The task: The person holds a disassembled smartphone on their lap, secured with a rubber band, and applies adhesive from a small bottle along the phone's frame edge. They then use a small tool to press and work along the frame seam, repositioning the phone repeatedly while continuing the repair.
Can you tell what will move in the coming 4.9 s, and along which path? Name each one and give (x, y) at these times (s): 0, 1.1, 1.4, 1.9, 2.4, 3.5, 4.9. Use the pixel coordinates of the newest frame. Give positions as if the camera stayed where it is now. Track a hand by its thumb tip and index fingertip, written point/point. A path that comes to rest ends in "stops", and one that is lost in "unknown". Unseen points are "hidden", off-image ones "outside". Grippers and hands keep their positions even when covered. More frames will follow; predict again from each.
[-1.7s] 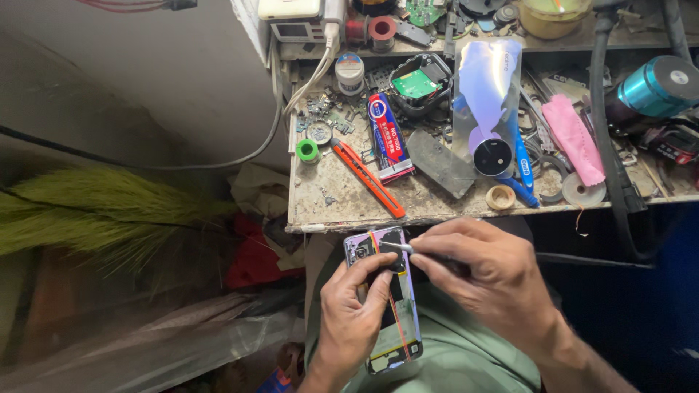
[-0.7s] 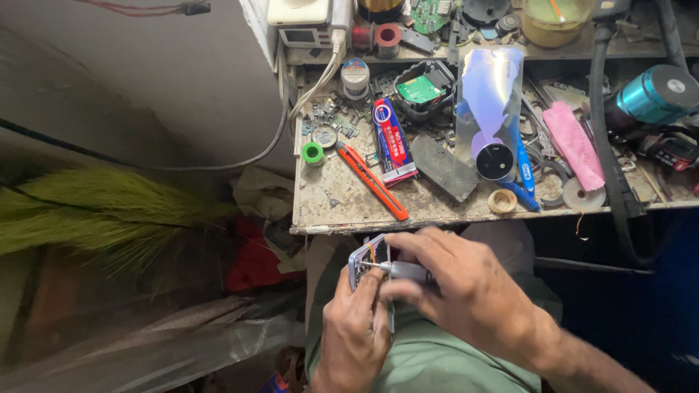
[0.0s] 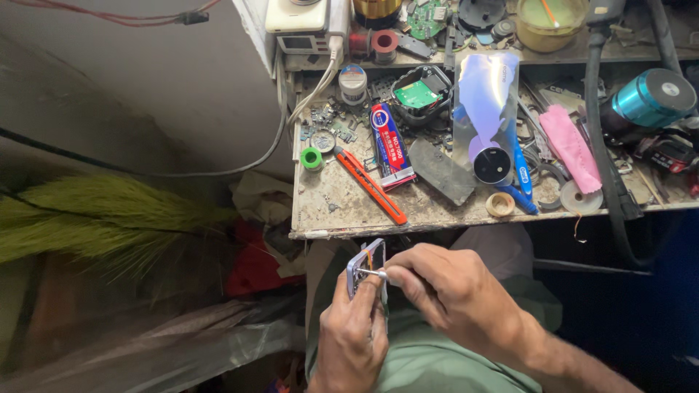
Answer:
opened purple smartphone with rubber band: (368, 265) (349, 299) (340, 316) (342, 306) (373, 302) (376, 309) (376, 300)
grey precision screwdriver: (391, 276) (402, 242) (363, 220) (384, 226) (419, 269) (418, 263) (408, 266)
left hand: (376, 299)/(378, 268) (349, 295)/(355, 276) (334, 299)/(337, 281) (336, 282)/(333, 263) (372, 278)/(372, 259) (376, 283)/(378, 268) (371, 298)/(379, 277)
right hand: (390, 289)/(390, 262) (390, 251)/(396, 233) (342, 223)/(343, 210) (373, 232)/(376, 218) (421, 263)/(417, 263) (410, 269)/(411, 255) (399, 277)/(401, 262)

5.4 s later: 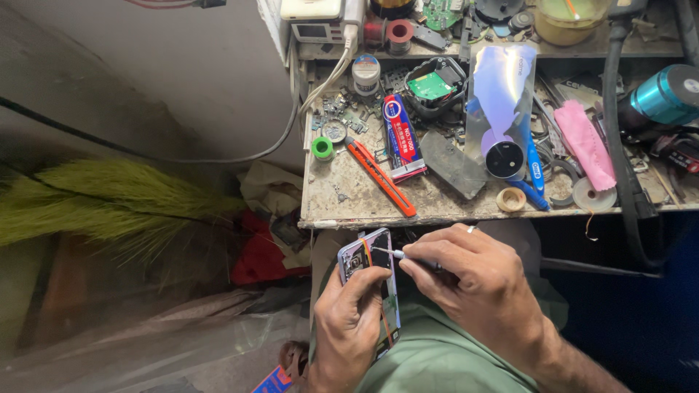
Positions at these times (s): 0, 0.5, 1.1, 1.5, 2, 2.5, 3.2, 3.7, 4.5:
opened purple smartphone with rubber band: (382, 293) (383, 293) (362, 269) (363, 270) (363, 272) (357, 273) (345, 275) (334, 315) (364, 310)
grey precision screwdriver: (417, 259) (414, 261) (415, 269) (416, 269) (408, 266) (397, 268) (393, 267) (368, 223) (408, 280)
left hand: (377, 289)/(385, 272) (375, 291)/(384, 272) (373, 297)/(383, 273) (375, 297)/(383, 275) (372, 298)/(381, 277) (365, 299)/(374, 278) (356, 297)/(361, 280) (329, 292)/(326, 276) (359, 284)/(363, 269)
right hand: (407, 270)/(410, 252) (404, 271)/(408, 251) (401, 284)/(407, 246) (404, 281)/(408, 248) (402, 272)/(405, 245) (395, 277)/(397, 237) (394, 268)/(398, 242) (357, 228)/(362, 214) (402, 287)/(399, 273)

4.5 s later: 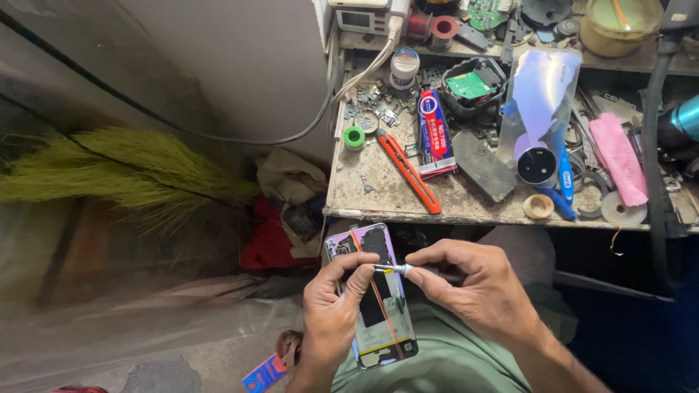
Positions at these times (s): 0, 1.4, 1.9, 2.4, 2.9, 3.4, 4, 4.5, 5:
opened purple smartphone with rubber band: (372, 298) (378, 302) (390, 306) (392, 304) (395, 305) (396, 310) (398, 315) (399, 309) (383, 278)
grey precision screwdriver: (421, 272) (453, 249) (427, 258) (420, 256) (418, 254) (427, 258) (427, 263) (418, 262) (422, 269)
left hand: (370, 271)/(375, 258) (373, 272)/(338, 226) (385, 275)/(336, 228) (386, 278)/(339, 229) (387, 277)/(344, 228) (391, 277)/(380, 239) (393, 284)/(361, 232) (391, 284)/(356, 234) (386, 287)/(356, 239)
right hand: (414, 278)/(412, 265) (445, 258)/(447, 242) (415, 264)/(415, 246) (407, 265)/(408, 246) (409, 263)/(410, 245) (418, 268)/(414, 248) (417, 273)/(415, 252) (418, 277)/(413, 257) (409, 277)/(414, 250)

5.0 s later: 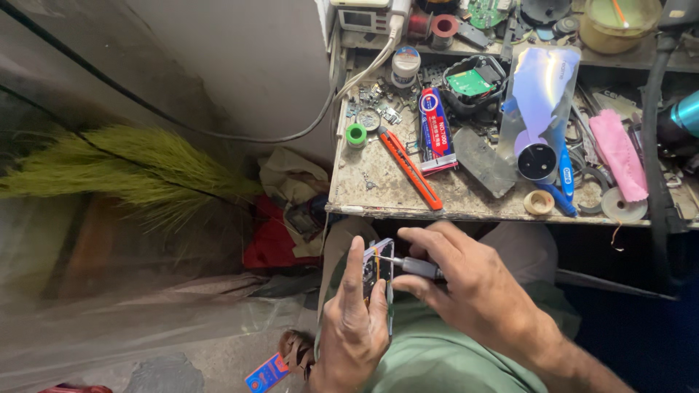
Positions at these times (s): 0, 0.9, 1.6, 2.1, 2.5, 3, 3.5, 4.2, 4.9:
opened purple smartphone with rubber band: (377, 276) (371, 272) (370, 273) (368, 285) (369, 317) (361, 315) (361, 305) (369, 311) (371, 312)
grey precision screwdriver: (415, 266) (405, 263) (402, 264) (405, 266) (440, 207) (405, 197) (422, 231) (385, 281) (382, 284)
left hand: (380, 285)/(350, 236) (377, 283)/(347, 236) (377, 285)/(341, 237) (376, 286)/(336, 234) (368, 283)/(329, 233) (357, 282)/(330, 234) (357, 274)/(330, 229) (367, 279)/(320, 232) (368, 279)/(321, 234)
right hand: (402, 275)/(407, 247) (397, 268)/(403, 232) (399, 271)/(402, 224) (408, 264)/(407, 228) (426, 213)/(430, 191) (394, 203)/(396, 188) (407, 241)/(409, 220) (380, 293)/(373, 275) (374, 295)/(367, 279)

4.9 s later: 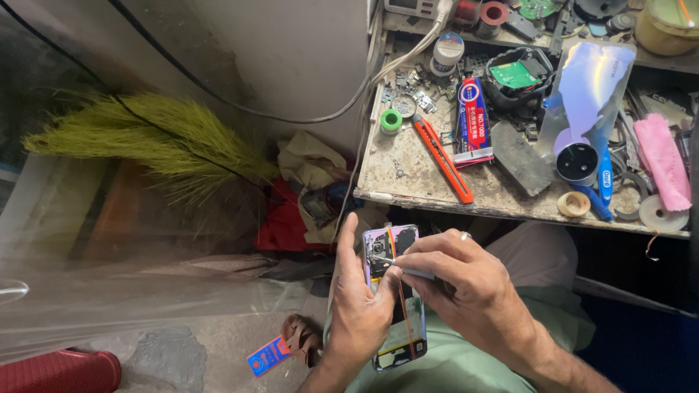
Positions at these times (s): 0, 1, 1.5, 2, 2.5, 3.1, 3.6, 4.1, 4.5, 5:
opened purple smartphone with rubber band: (399, 300) (402, 302) (392, 268) (392, 267) (394, 268) (389, 269) (391, 279) (407, 296) (395, 289) (389, 289)
grey precision screwdriver: (417, 271) (422, 276) (419, 278) (428, 286) (423, 285) (416, 285) (424, 280) (451, 270) (445, 269) (454, 205)
left hand: (397, 266)/(352, 215) (399, 270)/(352, 218) (394, 277)/(354, 228) (395, 281)/(356, 232) (397, 279)/(360, 232) (393, 280)/(357, 233) (396, 279)/(353, 227) (400, 290)/(389, 254) (403, 280)/(390, 252) (396, 275)/(376, 255)
right hand: (407, 282)/(402, 264) (412, 284)/(406, 266) (414, 290)/(419, 271) (414, 294)/(417, 268) (414, 291)/(423, 252) (411, 292)/(411, 254) (427, 278)/(427, 258) (432, 280)/(427, 281) (448, 262)/(427, 271) (441, 207)/(450, 192)

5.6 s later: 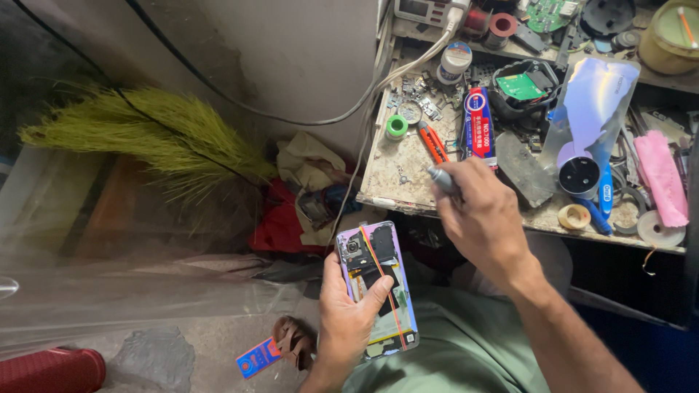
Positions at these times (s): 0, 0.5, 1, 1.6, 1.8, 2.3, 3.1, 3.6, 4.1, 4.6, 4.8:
grey precision screwdriver: (442, 180) (424, 202) (443, 189) (437, 205) (446, 213) (424, 282) (425, 280) (426, 290) (437, 290) (412, 290) (410, 290)
left hand: (387, 279)/(364, 251) (377, 279)/(352, 248) (375, 278)/(349, 247) (379, 280)/(331, 233) (381, 281)/(328, 229) (383, 281)/(333, 228) (379, 284)/(374, 258) (375, 280)/(381, 274) (383, 287)/(366, 248) (381, 287)/(333, 237) (381, 288)/(335, 239)
right hand: (433, 189)/(437, 171) (418, 206)/(410, 183) (435, 197)/(440, 166) (426, 211)/(435, 194) (433, 219)/(444, 201) (416, 286)/(413, 266) (417, 288)/(414, 264) (418, 298)/(415, 276) (428, 296)/(426, 273) (409, 305)/(405, 283) (407, 305)/(403, 283)

